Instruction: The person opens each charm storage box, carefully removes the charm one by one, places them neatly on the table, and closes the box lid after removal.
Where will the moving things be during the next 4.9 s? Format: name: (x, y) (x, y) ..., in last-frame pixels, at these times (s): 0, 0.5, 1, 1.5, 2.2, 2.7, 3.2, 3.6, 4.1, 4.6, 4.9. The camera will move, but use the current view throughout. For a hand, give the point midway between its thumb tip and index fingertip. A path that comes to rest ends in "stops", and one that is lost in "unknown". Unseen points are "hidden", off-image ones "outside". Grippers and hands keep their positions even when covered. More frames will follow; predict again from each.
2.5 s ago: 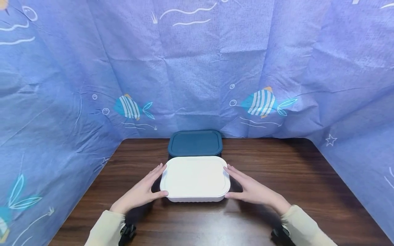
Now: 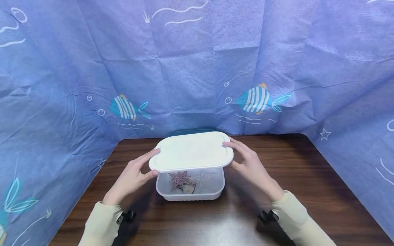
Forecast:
white box lid: (191, 152) (185, 145) (169, 140) (168, 138) (143, 125) (127, 126) (115, 129) (116, 140) (122, 153) (128, 161) (133, 163)
left hand: (159, 162) (156, 159) (140, 157) (148, 157) (128, 151) (109, 150) (102, 150) (104, 155) (109, 164) (115, 171) (118, 172)
right hand: (225, 153) (214, 138) (201, 125) (181, 130) (157, 142) (149, 146) (141, 153) (136, 162) (134, 174) (138, 181) (139, 182)

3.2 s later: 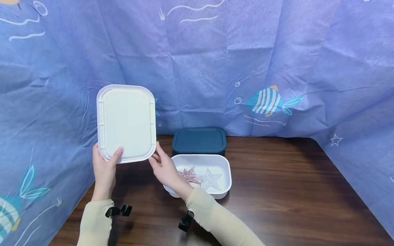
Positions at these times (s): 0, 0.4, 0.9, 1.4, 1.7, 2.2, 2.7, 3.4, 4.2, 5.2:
white box lid: (127, 124) (127, 135) (131, 148) (137, 156) (141, 158) stops
left hand: (113, 144) (114, 149) (118, 159) (123, 166) (125, 167) (127, 170) (126, 170) (135, 154) (170, 138) (175, 142)
right hand: (151, 149) (145, 158) (142, 170) (145, 177) (147, 178) (148, 177) (145, 179) (154, 155) (226, 130) (222, 142)

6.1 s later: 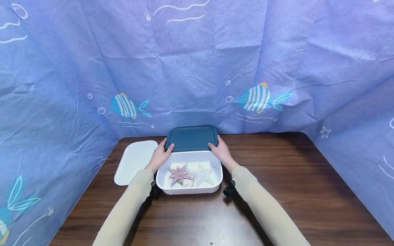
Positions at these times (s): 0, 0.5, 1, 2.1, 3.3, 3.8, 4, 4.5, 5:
dark teal box lid: (192, 138) (193, 138) (193, 137) (192, 136) (194, 124) (199, 151) (198, 155) (193, 161) (193, 161)
left hand: (168, 141) (169, 141) (168, 140) (172, 141) (163, 125) (169, 136) (166, 140) (160, 142) (158, 140)
right hand: (215, 139) (215, 140) (215, 138) (210, 139) (224, 126) (228, 136) (230, 141) (231, 150) (235, 150)

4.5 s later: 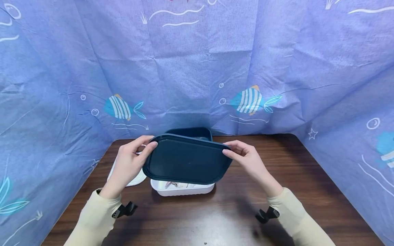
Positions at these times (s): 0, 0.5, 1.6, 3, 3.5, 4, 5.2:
dark teal box lid: (188, 160) (187, 159) (190, 185) (183, 223) stops
left hand: (155, 142) (153, 139) (159, 160) (158, 202) (159, 203) (157, 205) (151, 190)
right hand: (224, 149) (227, 150) (223, 161) (210, 202) (211, 206) (210, 207) (221, 198)

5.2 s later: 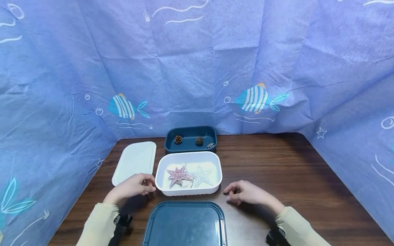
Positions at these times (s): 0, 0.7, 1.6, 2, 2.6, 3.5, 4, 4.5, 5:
left hand: (155, 190) (155, 145) (168, 149) (168, 148) (169, 149) (171, 152) (170, 152) stops
right hand: (226, 198) (243, 164) (219, 129) (201, 119) (188, 122) (181, 138) (176, 141) stops

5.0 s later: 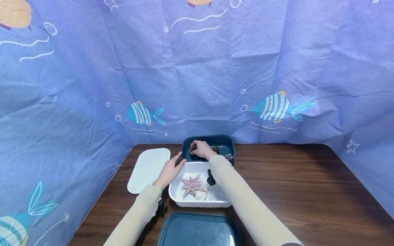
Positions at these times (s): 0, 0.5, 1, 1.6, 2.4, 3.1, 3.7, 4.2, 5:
golden brown pine cone charm: (193, 148) (206, 133) (234, 126) (251, 132) (251, 153) (251, 158) stops
right hand: (190, 150) (202, 135) (231, 126) (248, 134) (250, 153) (250, 156) (252, 155) (252, 154) (251, 149)

